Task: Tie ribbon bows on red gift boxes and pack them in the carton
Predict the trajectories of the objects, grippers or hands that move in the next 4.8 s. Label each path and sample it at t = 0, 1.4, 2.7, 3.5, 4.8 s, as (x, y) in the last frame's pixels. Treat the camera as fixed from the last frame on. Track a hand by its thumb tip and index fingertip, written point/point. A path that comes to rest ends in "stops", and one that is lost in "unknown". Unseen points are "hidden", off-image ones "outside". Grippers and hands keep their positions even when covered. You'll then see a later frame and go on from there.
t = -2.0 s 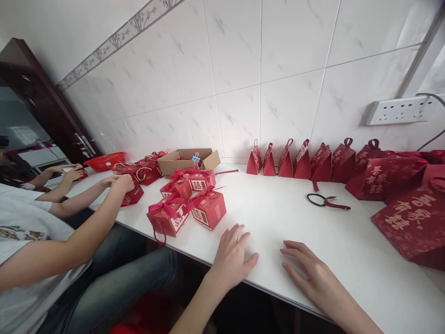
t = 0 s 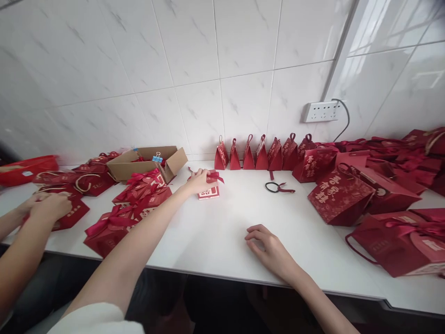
small red gift box with printed lid and bow: (208, 186) (240, 190) (246, 186) (249, 186) (240, 189)
left hand: (218, 184)/(210, 174) (237, 194)/(228, 182) (245, 201)/(246, 208) (247, 203)/(247, 209) (242, 190)/(230, 176)
right hand: (249, 241)/(246, 246) (253, 193)/(252, 181) (252, 191)/(256, 202) (250, 199)/(249, 205) (246, 206)/(246, 210)

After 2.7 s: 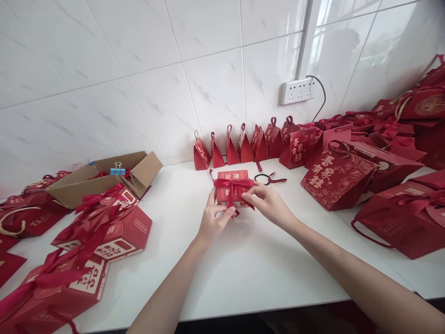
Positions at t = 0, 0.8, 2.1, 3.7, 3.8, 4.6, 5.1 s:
small red gift box with printed lid and bow: (233, 188) (237, 187) (226, 192) (225, 191) (225, 191) (223, 191) (232, 196)
left hand: (235, 207)/(238, 214) (238, 207)/(240, 214) (229, 193)/(213, 178) (227, 192)/(209, 182) (226, 192)/(209, 181) (225, 190)/(209, 182) (231, 197)/(215, 179)
right hand: (242, 193)/(249, 205) (241, 202)/(241, 210) (238, 212)/(239, 216) (240, 221)/(232, 206) (240, 221)/(231, 205) (248, 202)/(255, 214) (247, 186)/(253, 193)

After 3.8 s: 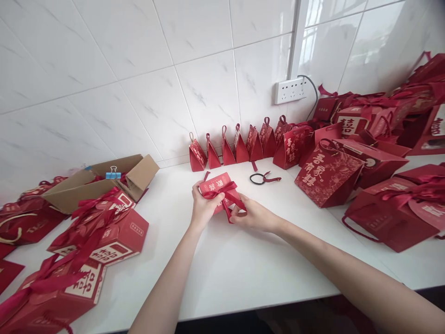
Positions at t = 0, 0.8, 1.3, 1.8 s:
left hand: (221, 193)/(204, 183) (219, 191)/(204, 183) (224, 197)/(209, 180) (219, 197)/(217, 199)
right hand: (234, 220)/(226, 205) (242, 202)/(248, 214) (240, 186)/(246, 193) (238, 184)/(246, 194)

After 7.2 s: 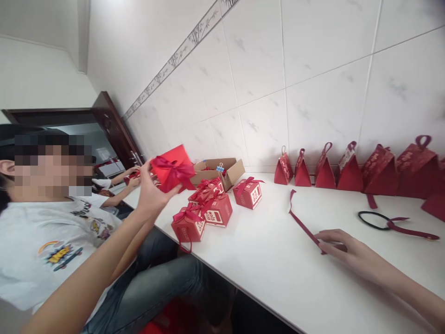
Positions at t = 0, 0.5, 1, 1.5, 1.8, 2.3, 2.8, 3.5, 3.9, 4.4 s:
red gift box with round gold emblem and bow: (172, 169) (323, 209) (320, 214) (315, 215) (322, 219) (323, 221) (321, 219) (323, 219) (335, 211) (334, 213)
left hand: (180, 188)/(154, 162) (329, 228)/(303, 191) (321, 234)/(299, 195) (301, 204)/(299, 205) (302, 208)/(297, 216) (299, 208)/(298, 217) (295, 207)/(295, 216) (290, 201)/(294, 208) (294, 203)/(300, 208) (276, 198)/(289, 194)
right hand: (316, 240)/(312, 241) (356, 215)/(345, 202) (340, 214)/(336, 221) (338, 216)/(337, 226) (349, 210)/(344, 221) (352, 208)/(350, 217) (349, 209)/(350, 220) (330, 222)/(345, 200) (367, 209)/(333, 210) (330, 238)/(361, 205)

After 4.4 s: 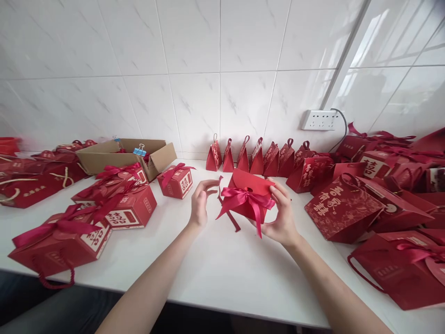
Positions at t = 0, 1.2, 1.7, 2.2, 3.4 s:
red gift box with round gold emblem and bow: (249, 197) (192, 241) (178, 229) (178, 229) (213, 244)
left hand: (204, 189)/(217, 183) (189, 278)/(158, 228) (101, 252)/(31, 256) (94, 251)/(9, 261) unknown

